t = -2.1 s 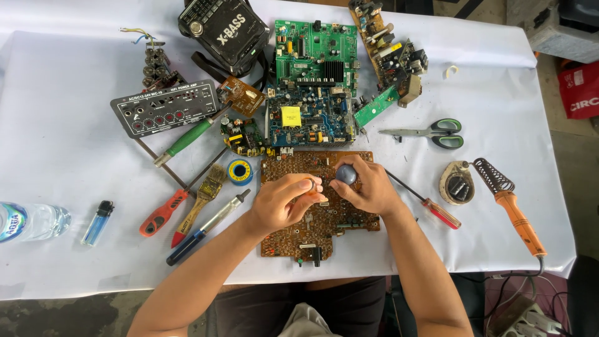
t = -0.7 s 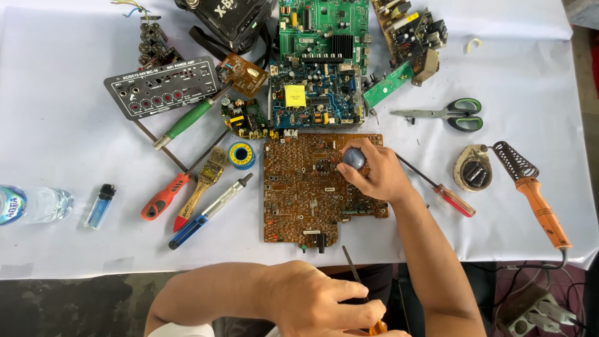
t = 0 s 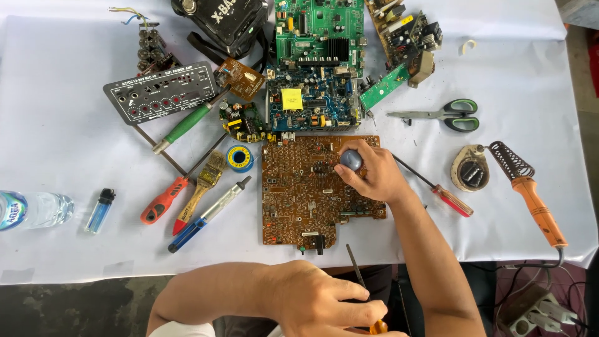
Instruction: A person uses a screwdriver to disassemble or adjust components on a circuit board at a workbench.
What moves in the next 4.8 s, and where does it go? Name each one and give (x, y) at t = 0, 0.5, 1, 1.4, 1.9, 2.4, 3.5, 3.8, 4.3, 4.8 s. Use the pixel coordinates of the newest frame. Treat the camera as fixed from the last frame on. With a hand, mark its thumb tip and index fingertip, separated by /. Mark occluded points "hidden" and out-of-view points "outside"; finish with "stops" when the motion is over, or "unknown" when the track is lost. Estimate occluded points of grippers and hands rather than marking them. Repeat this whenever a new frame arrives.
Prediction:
orange-handled screwdriver: (374, 316) (312, 202) (298, 168) (305, 170) (304, 167) (298, 158) (306, 170) stops
left hand: outside/(370, 325) (328, 202)/(333, 188) (304, 176)/(298, 155) (312, 182)/(305, 163) (318, 179)/(317, 170) (309, 171)/(308, 157) (321, 180)/(307, 156) (322, 181)/(307, 153) (315, 176)/(307, 158) (315, 172)/(307, 158)
right hand: (338, 168)/(343, 155) (344, 170)/(341, 158) (336, 173)/(332, 160) (336, 175)/(332, 160) (334, 176)/(330, 161) (338, 179)/(332, 162) (343, 179)/(337, 162) (346, 175)/(342, 159) (338, 168)/(343, 151) (334, 168)/(340, 152)

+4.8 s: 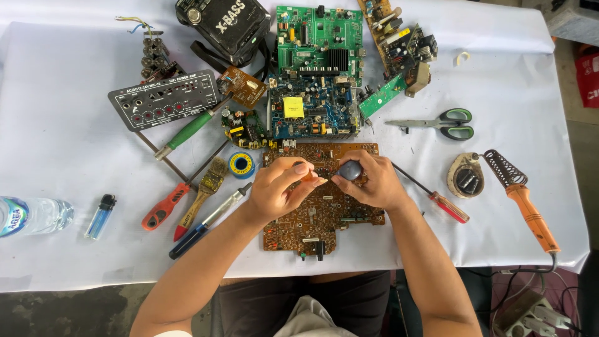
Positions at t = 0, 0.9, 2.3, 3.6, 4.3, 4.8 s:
orange-handled screwdriver: (307, 174) (309, 174) (310, 179) (308, 177) (295, 174) (299, 171)
left hand: (316, 180)/(309, 166) (317, 183)/(312, 163) (318, 184)/(310, 171) (315, 188)/(314, 166) (299, 180)/(298, 167) (312, 181)/(307, 168)

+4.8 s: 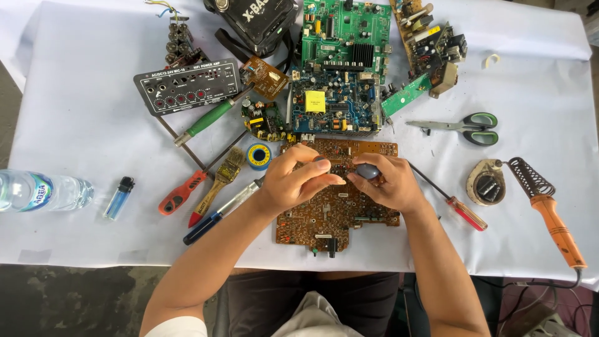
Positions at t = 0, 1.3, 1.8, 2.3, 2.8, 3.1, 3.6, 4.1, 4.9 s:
orange-handled screwdriver: (321, 167) (304, 169) (300, 168) (306, 166) (311, 167) (315, 167) (309, 166) (312, 166) (316, 170)
blue-grey-handled screwdriver: (366, 171) (393, 163) (388, 166) (388, 170) (387, 175) (380, 173) (393, 170) stops
left hand: (333, 177)/(329, 164) (318, 179)/(294, 149) (312, 178)/(292, 147) (312, 174)/(308, 154) (316, 175)/(312, 156) (315, 175)/(318, 159) (318, 174)/(314, 157) (316, 175)/(319, 156) (322, 180)/(319, 157)
right hand: (352, 173)/(352, 160) (379, 163)/(379, 151) (377, 167)/(375, 153) (388, 166)/(376, 157) (373, 169)/(360, 164) (373, 172)/(362, 161) (383, 162)/(379, 171) (378, 164)/(377, 174) (377, 173)/(368, 164)

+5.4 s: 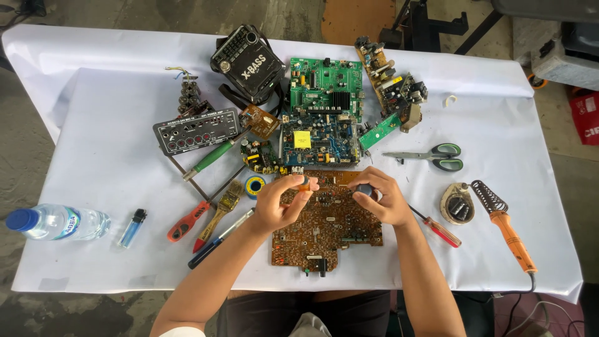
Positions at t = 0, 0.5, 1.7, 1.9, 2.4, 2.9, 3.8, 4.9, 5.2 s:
orange-handled screwdriver: (305, 186) (306, 188) (301, 201) (296, 206) (297, 207) (300, 201) (301, 200) (297, 209) (298, 209)
left hand: (308, 193)/(305, 180) (309, 194)/(309, 182) (306, 204)/(302, 190) (309, 209)/(306, 193) (309, 206)/(307, 197) (305, 207)/(311, 198) (303, 207)/(316, 204) (311, 205)/(310, 195) (306, 208)/(313, 199)
right hand: (355, 193)/(349, 188) (352, 189)/(353, 185) (364, 186)/(352, 183) (352, 189)/(349, 189) (353, 190)/(345, 188) (362, 188)/(347, 182) (354, 196)/(359, 190) (354, 187)/(357, 181) (363, 182)/(361, 180)

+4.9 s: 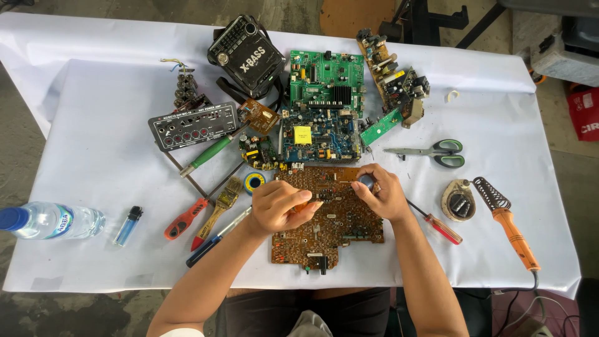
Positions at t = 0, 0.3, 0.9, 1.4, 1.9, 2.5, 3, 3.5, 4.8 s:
orange-handled screwdriver: (299, 207) (300, 207) (302, 207) (302, 207) (303, 207) (301, 208) (300, 207) (291, 192) (298, 181)
blue-grey-handled screwdriver: (366, 182) (371, 181) (372, 172) (370, 172) (364, 170) (363, 173) (360, 168) (355, 169) (348, 169)
left hand: (313, 202)/(313, 192) (308, 205)/(315, 197) (312, 205)/(318, 194) (312, 204)/(318, 195) (313, 202)/(318, 192) (311, 206)/(318, 193) (305, 207)/(312, 193) (307, 202)/(291, 182) (307, 184)/(303, 175)
right hand: (355, 183)/(358, 178) (365, 178)/(363, 177) (366, 170)/(370, 164) (365, 169)/(365, 159) (363, 171)/(362, 160) (355, 177)/(360, 162) (354, 177)/(356, 154) (348, 176)/(358, 159) (339, 177)/(357, 158)

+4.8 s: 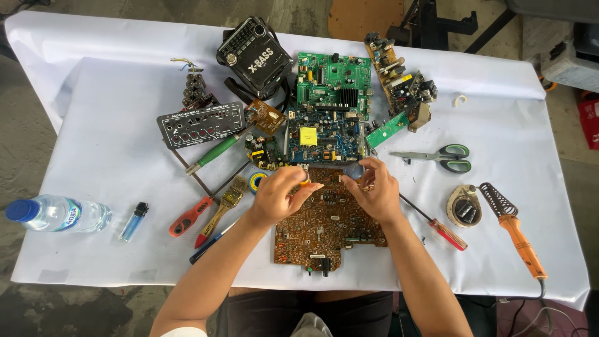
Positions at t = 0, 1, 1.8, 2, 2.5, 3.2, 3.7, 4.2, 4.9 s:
orange-handled screwdriver: (304, 182) (297, 195) (288, 193) (284, 192) (278, 184) (280, 189) (287, 190) stops
blue-grey-handled screwdriver: (354, 171) (345, 192) (342, 186) (337, 186) (336, 182) (339, 182) (343, 180) (347, 179) (350, 178)
left hand: (313, 185)/(309, 175) (313, 192)/(316, 178) (304, 190)/(306, 188) (302, 191)/(305, 189) (292, 185)/(294, 181) (293, 189)/(297, 181) (298, 192)/(302, 179) (299, 191)/(304, 176) (300, 193)/(307, 178)
right hand: (345, 179)/(363, 161) (331, 192)/(337, 179) (332, 191)/(335, 179) (328, 190)/(328, 180) (327, 188)/(327, 174) (330, 186)/(330, 175) (335, 185)/(334, 175) (339, 181)/(339, 173) (342, 182)/(340, 173)

